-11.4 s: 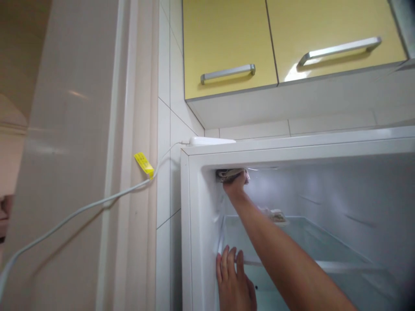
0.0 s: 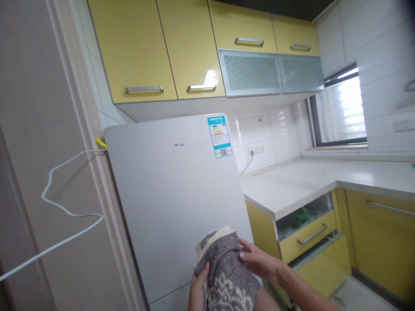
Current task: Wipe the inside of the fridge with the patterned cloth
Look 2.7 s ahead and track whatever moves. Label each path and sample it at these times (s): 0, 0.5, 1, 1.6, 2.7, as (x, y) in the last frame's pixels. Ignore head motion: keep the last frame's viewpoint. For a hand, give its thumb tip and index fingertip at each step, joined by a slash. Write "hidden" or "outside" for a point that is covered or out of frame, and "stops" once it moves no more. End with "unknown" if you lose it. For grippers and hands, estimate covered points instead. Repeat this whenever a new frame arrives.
grey patterned cloth: (226, 273) (265, 260) (267, 271) (261, 268) (266, 272)
left hand: (209, 261)/(210, 257) (240, 261)/(247, 260) (253, 264)/(254, 253) (249, 246)/(252, 247) (256, 243)/(263, 241)
right hand: (242, 251)/(227, 240) (270, 224)/(267, 232) (265, 247)/(254, 236) (260, 234)/(253, 232) (258, 239)/(258, 238)

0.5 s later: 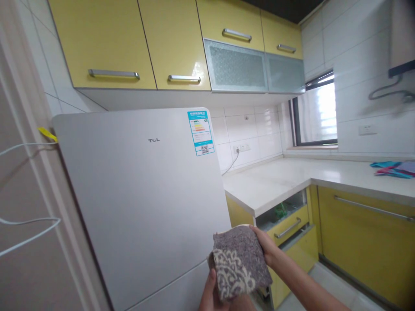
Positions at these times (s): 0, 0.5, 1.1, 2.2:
grey patterned cloth: (240, 262) (240, 274) (234, 272) (239, 276)
left hand: (214, 265)/(223, 262) (227, 267)/(229, 256) (224, 249)/(228, 250) (230, 246)/(239, 243)
right hand: (247, 224)/(244, 233) (239, 250)/(230, 238) (235, 237)/(229, 235) (233, 241)/(234, 240)

